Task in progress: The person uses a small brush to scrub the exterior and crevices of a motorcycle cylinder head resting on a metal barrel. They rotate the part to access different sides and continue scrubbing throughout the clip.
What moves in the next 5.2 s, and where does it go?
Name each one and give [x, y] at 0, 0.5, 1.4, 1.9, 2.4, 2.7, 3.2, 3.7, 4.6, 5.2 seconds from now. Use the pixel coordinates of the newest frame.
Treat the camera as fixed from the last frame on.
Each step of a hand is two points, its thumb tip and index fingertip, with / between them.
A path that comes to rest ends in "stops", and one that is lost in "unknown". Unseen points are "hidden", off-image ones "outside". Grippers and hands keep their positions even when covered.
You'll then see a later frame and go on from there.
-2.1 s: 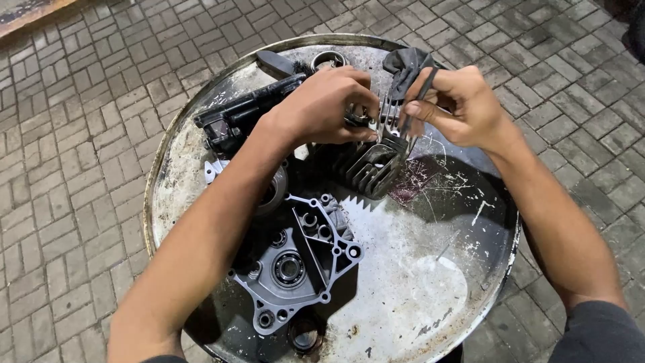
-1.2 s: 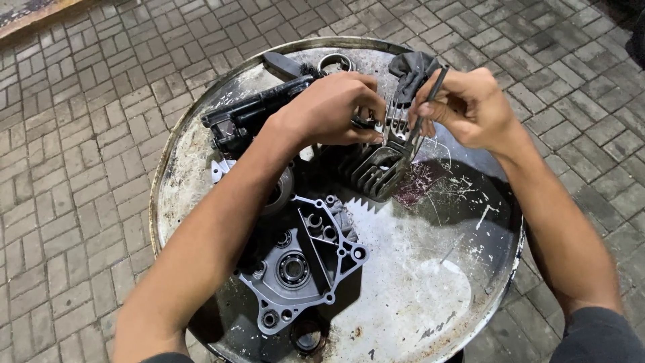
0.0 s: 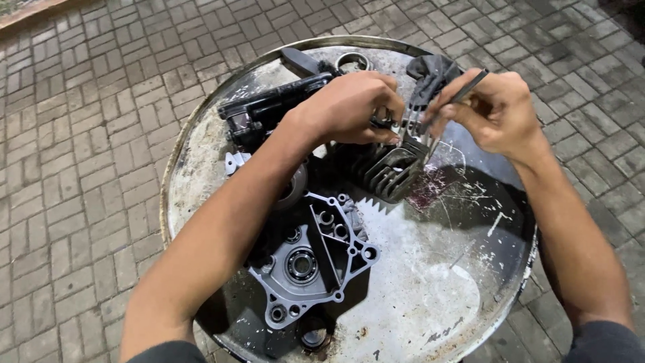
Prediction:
thin dark scrubbing tool: [453, 100] [443, 111] [441, 118] [440, 119] [439, 118] [434, 118] [434, 120] [434, 118] [438, 107] [484, 97]
left hand: [396, 148]/[391, 131] [394, 144]/[392, 133] [395, 145]/[392, 130] [395, 146]/[390, 131] [394, 146]/[391, 130] [395, 145]/[389, 128] [395, 146]/[390, 129] [394, 146]/[388, 130] [396, 145]/[395, 125] [393, 136]/[373, 130]
right hand: [434, 109]/[433, 107] [431, 116]/[419, 125] [444, 116]/[427, 128] [443, 117]/[424, 129] [436, 117]/[424, 132] [438, 124]/[423, 136] [430, 121]/[416, 132] [430, 123]/[420, 126] [424, 113]/[425, 116] [475, 90]/[473, 95]

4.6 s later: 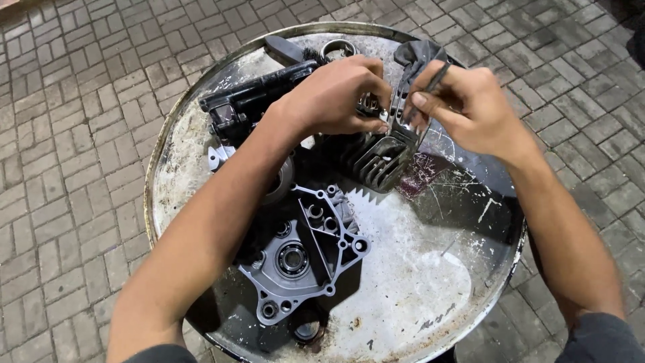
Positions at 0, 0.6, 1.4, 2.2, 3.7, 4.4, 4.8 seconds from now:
thin dark scrubbing tool: [426, 93] [472, 81] [431, 121] [439, 124] [431, 127] [432, 127] [435, 121]
left hand: [385, 134]/[383, 114] [381, 125]/[361, 119] [395, 122]/[381, 104] [398, 125]/[401, 110] [399, 126]/[402, 111] stops
right hand: [412, 99]/[413, 103] [463, 74]/[461, 80] [414, 127]/[414, 123] [424, 128]/[419, 137] [422, 126]/[419, 140] [430, 121]/[416, 134] [425, 124]/[419, 131]

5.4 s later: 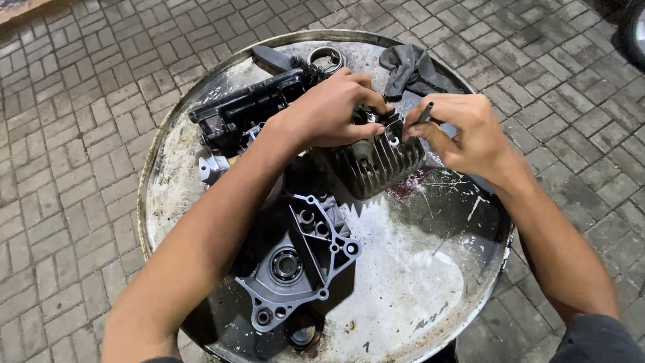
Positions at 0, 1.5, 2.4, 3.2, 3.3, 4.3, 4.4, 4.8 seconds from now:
thin dark scrubbing tool: [421, 118] [426, 105] [415, 95] [411, 94] [411, 104] [409, 98] [408, 108] [409, 100]
left hand: [381, 129]/[387, 117] [383, 132]/[384, 116] [383, 132]/[374, 86] stops
right hand: [405, 128]/[405, 133] [404, 111]/[403, 110] [397, 108]/[400, 114] [398, 99]/[403, 113] [396, 108]/[403, 122] [397, 102]/[399, 112] [393, 120]/[400, 133] [394, 106]/[399, 116]

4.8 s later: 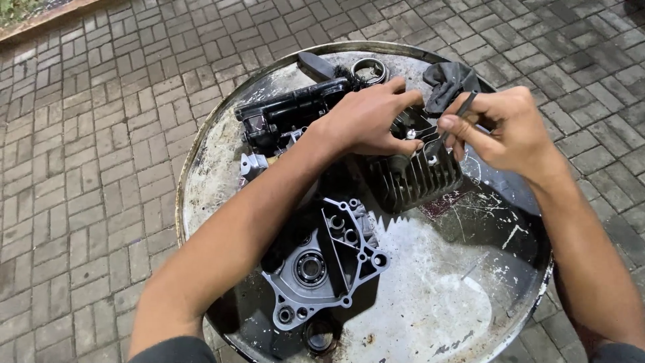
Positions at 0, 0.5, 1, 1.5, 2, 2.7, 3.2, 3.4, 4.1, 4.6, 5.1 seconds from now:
thin dark scrubbing tool: [456, 119] [456, 128] [453, 129] [454, 126] [455, 124] [458, 123] [458, 126] [457, 128] [468, 113] [456, 121] [455, 119]
right hand: [439, 123]/[443, 134] [437, 133]/[442, 147] [436, 136]/[439, 148] [441, 129]/[443, 141] [441, 128]/[442, 138] [439, 130]/[443, 147] [439, 134]/[444, 149] [434, 137]/[443, 152] [458, 104]/[461, 119] [442, 133]/[446, 144] [439, 122]/[443, 137]

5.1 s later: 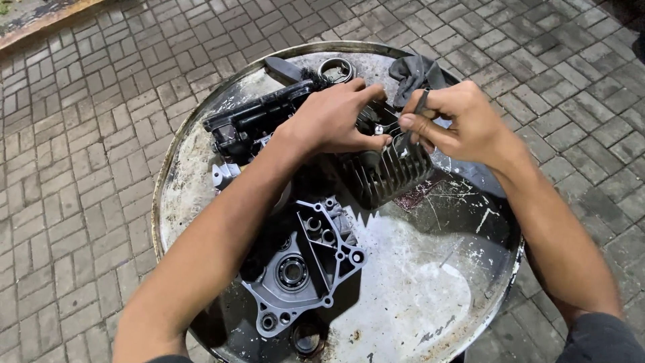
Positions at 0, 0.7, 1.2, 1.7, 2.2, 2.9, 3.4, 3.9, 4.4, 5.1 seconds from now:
thin dark scrubbing tool: [415, 113] [428, 108] [417, 127] [416, 120] [401, 129] [407, 129] [406, 129] [407, 123] [405, 127] [415, 113]
left hand: [388, 141]/[381, 101] [385, 142]/[382, 103] [386, 134]/[385, 103] [388, 133]/[386, 105] [386, 125]/[384, 105] stops
right hand: [400, 117]/[406, 131] [411, 106]/[410, 117] [399, 130]/[402, 134] [402, 122]/[401, 120] [394, 132]/[399, 135] [390, 136]/[399, 138] [389, 132]/[393, 139] [390, 136]/[397, 142] [387, 141]/[387, 144] [394, 122]/[400, 126]

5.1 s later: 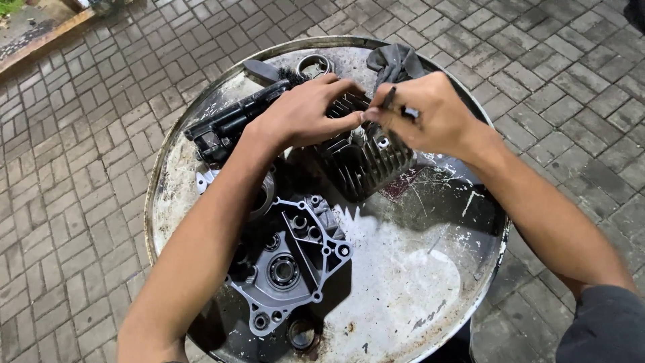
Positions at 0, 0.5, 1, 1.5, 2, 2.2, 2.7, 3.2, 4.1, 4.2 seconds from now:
thin dark scrubbing tool: [386, 103] [382, 108] [382, 114] [370, 118] [375, 115] [375, 118] stops
left hand: [362, 116]/[361, 97] [362, 117]/[362, 98] [364, 116]/[360, 89] [362, 129]/[364, 97] [359, 127]/[372, 104] [362, 128]/[374, 105] [360, 106]/[372, 103] stops
right hand: [366, 113]/[373, 117] [365, 124]/[371, 130] [363, 133]/[367, 132] [373, 141]/[362, 128] [368, 132]/[358, 123] [370, 144]/[356, 129] [367, 145]/[352, 132] [365, 140]/[354, 129] [359, 141]/[362, 140] [359, 134]/[364, 134]

